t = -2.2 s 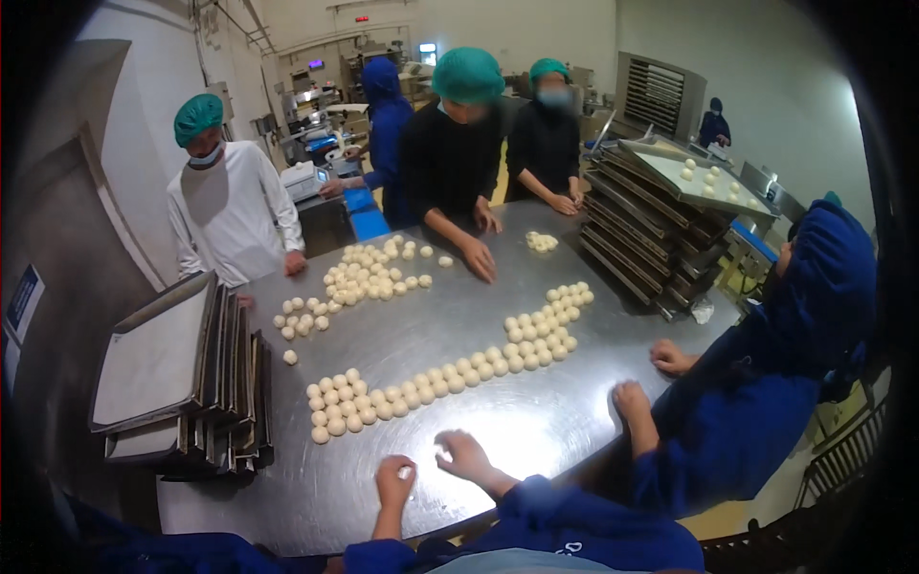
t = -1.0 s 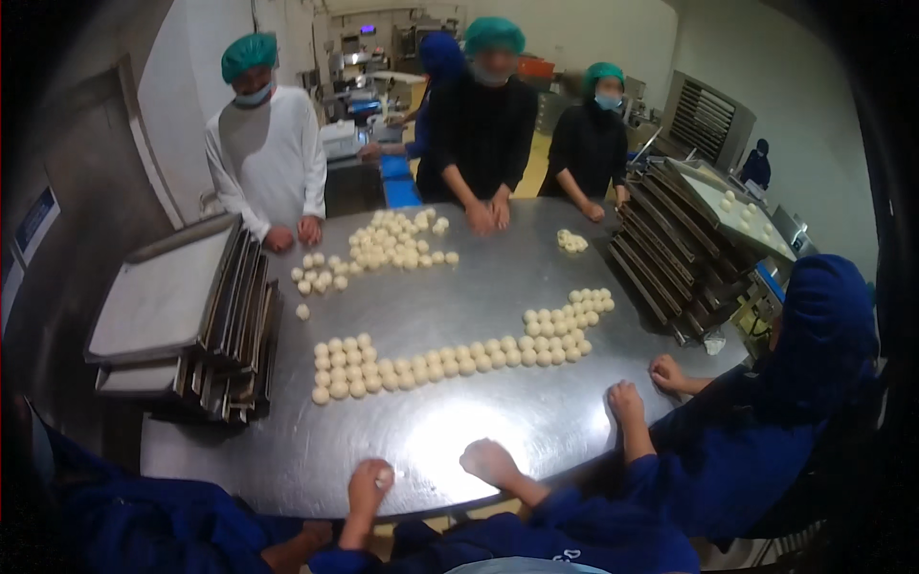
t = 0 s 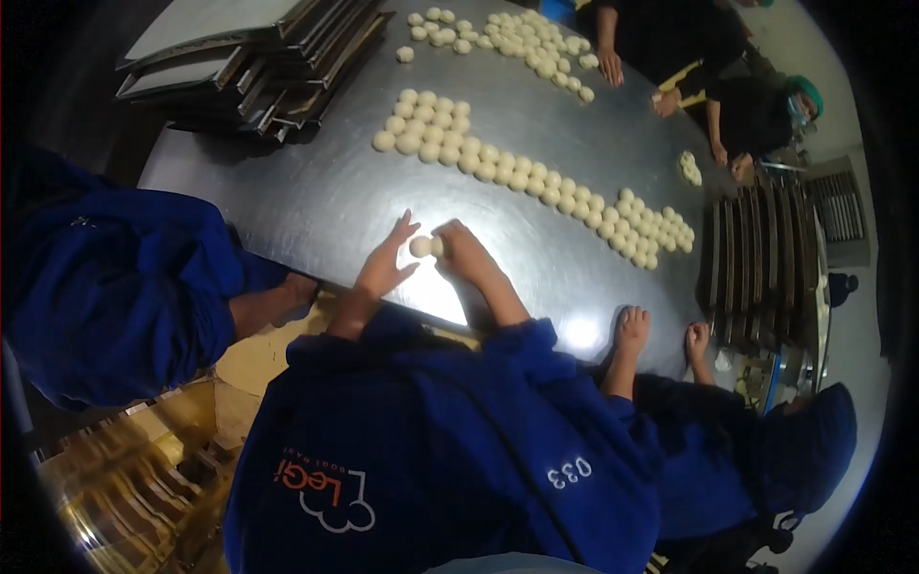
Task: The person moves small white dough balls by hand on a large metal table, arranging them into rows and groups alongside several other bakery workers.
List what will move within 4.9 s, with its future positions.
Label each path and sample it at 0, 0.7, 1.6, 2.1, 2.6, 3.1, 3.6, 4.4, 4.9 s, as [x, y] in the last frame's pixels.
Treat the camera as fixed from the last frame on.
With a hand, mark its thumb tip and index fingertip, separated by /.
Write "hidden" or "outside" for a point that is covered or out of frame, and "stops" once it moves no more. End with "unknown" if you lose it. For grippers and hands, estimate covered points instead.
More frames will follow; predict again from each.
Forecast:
white dough ball: [419, 247] [507, 112] [481, 115] stops
white dough ball: [437, 247] hidden [478, 129] stops
left hand: [415, 262]/[407, 212] [376, 262]/[379, 237] [365, 255]/[369, 234] [370, 252]/[375, 233] [641, 228]/[685, 177] [736, 570]/[790, 538] [762, 542]/[811, 513] [500, 247]/[509, 212] [441, 74]/[441, 39]
right hand: [440, 259]/[435, 230] [498, 116]/[512, 111] [440, 310]/[430, 286] [484, 331]/[479, 312] [475, 297]/[477, 296] [598, 329]/[599, 319] [574, 332]/[576, 319] [520, 292]/[522, 280] [512, 302]/[517, 295]

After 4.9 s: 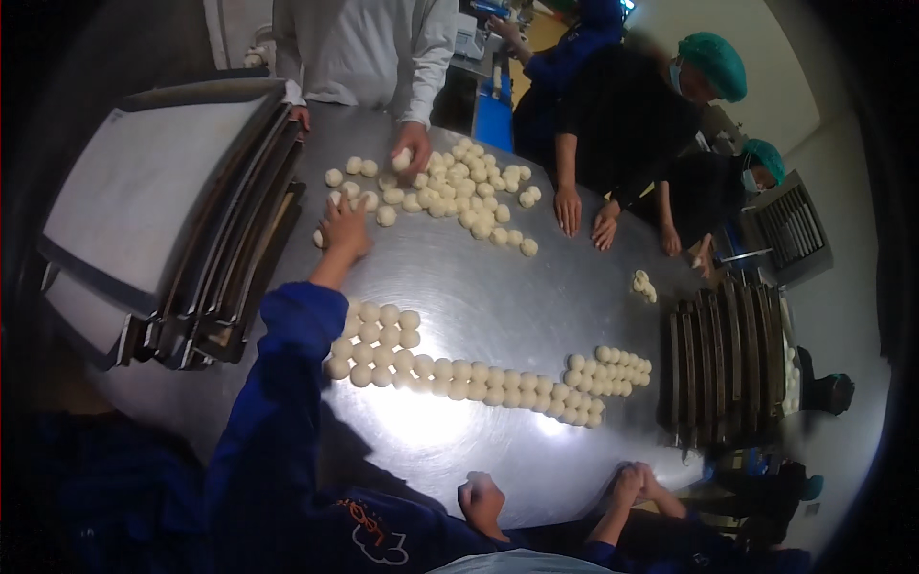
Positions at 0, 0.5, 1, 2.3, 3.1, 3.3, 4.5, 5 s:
white dough ball: hidden hidden [449, 458] hidden [349, 465] [375, 425] [364, 447] [383, 436]
white dough ball: hidden [356, 199] [438, 471] [309, 417] stops
white dough ball: hidden hidden [444, 458] [533, 463] stops
left hand: [366, 243]/[363, 197] [360, 213]/[359, 200] [446, 491]/[463, 457] [363, 439]/[351, 427] [362, 462]/[363, 457] [384, 426]/[385, 422] [372, 451]/[373, 444] [389, 442]/[389, 428]
right hand: [467, 484]/[470, 477] [469, 483]/[470, 478] [468, 441]/[448, 428] [471, 459]/[481, 451] [436, 469]/[440, 454] [449, 441]/[462, 425] [457, 468]/[459, 466] [459, 459]/[465, 459]

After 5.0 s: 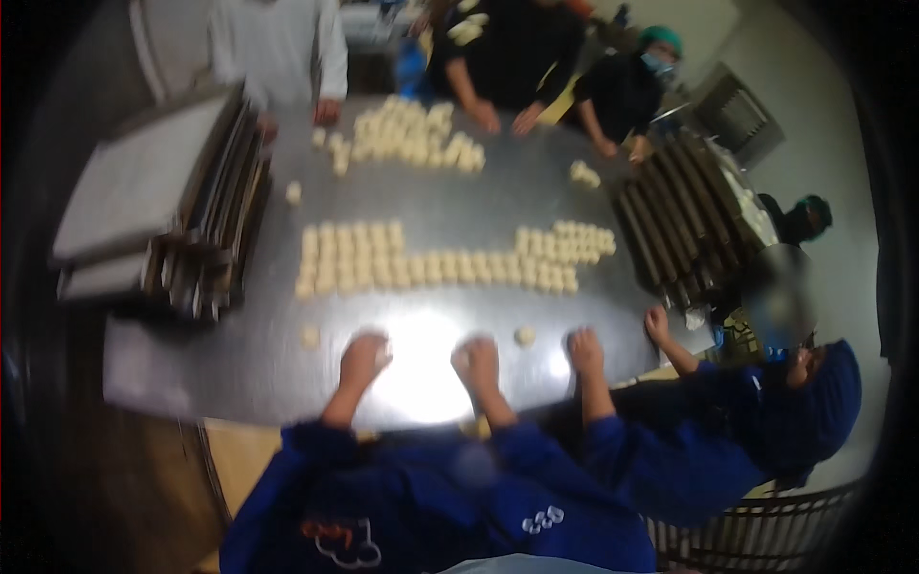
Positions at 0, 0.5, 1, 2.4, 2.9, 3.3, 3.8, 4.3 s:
white dough ball: hidden [457, 357] [404, 338] hidden hidden hidden hidden hidden
white dough ball: [309, 337] [309, 337] [309, 337] hidden hidden hidden [328, 358] [345, 343]
white dough ball: [526, 336] [526, 336] [526, 336] hidden [485, 361] [473, 374] [476, 360] [476, 353]
left hand: [389, 357]/[385, 343] [350, 387]/[332, 352] [326, 372]/[311, 348] [323, 320]/[323, 311] [340, 339]/[342, 329] [333, 362]/[336, 353] [336, 360]/[336, 353] [349, 342]/[349, 338]
right hand: [456, 354]/[462, 353] [450, 365]/[452, 348] [407, 368]/[380, 341] [506, 328]/[512, 322] [471, 355]/[482, 346] [459, 373]/[462, 364] [463, 361]/[470, 356] [464, 351]/[471, 350]

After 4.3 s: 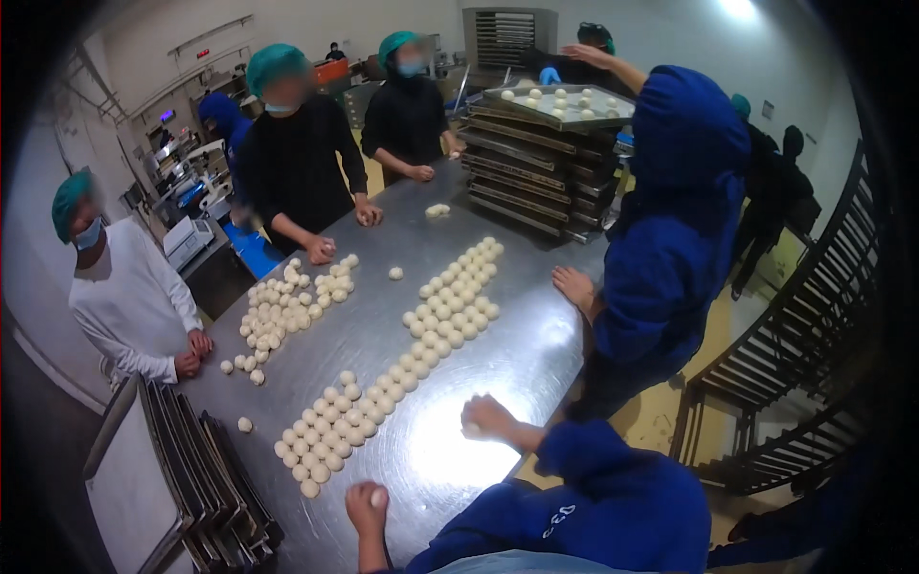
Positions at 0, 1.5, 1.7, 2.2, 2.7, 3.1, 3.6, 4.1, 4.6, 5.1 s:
white dough ball: [378, 497] [391, 467] [403, 509] [403, 497] [398, 492] [401, 479] [402, 477] [391, 428] [376, 335] [366, 359]
white dough ball: [472, 426] hidden hidden [470, 446] [459, 443] [436, 452] hidden hidden hidden hidden
left hand: [381, 493]/[378, 490] [404, 470]/[399, 468] [412, 497]/[407, 494] [409, 494]/[404, 489] [405, 491]/[400, 485] [413, 490]/[386, 468] [411, 487]/[380, 465] [382, 507]/[363, 493] [382, 517]/[367, 504] [386, 524]/[371, 510]
right hand: [466, 430]/[471, 425] [444, 429]/[446, 422] [473, 447]/[472, 442] [475, 442]/[472, 438] [463, 439]/[465, 436] [453, 452]/[439, 433] [415, 468]/[398, 465] [396, 437]/[388, 419] [373, 345]/[375, 331] [368, 369]/[366, 358]

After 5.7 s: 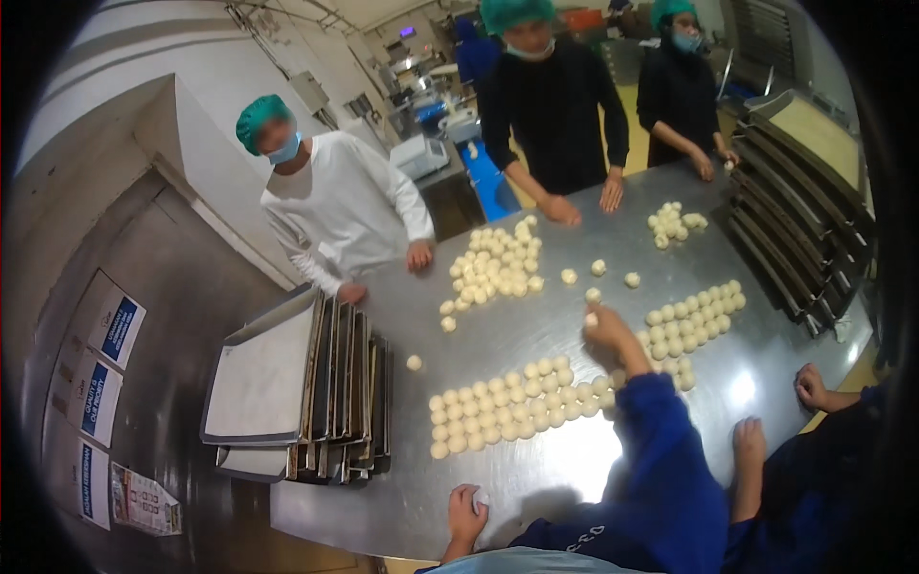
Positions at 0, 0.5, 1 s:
white dough ball: [592, 320] [490, 507] [498, 522]
white dough ball: [567, 420] [502, 513] [546, 510]
left hand: [480, 503]/[475, 488] [491, 476]/[507, 476] [513, 515]/[514, 507]
right hand: [590, 326]/[585, 314] [501, 515]/[491, 500] [542, 513]/[542, 510]

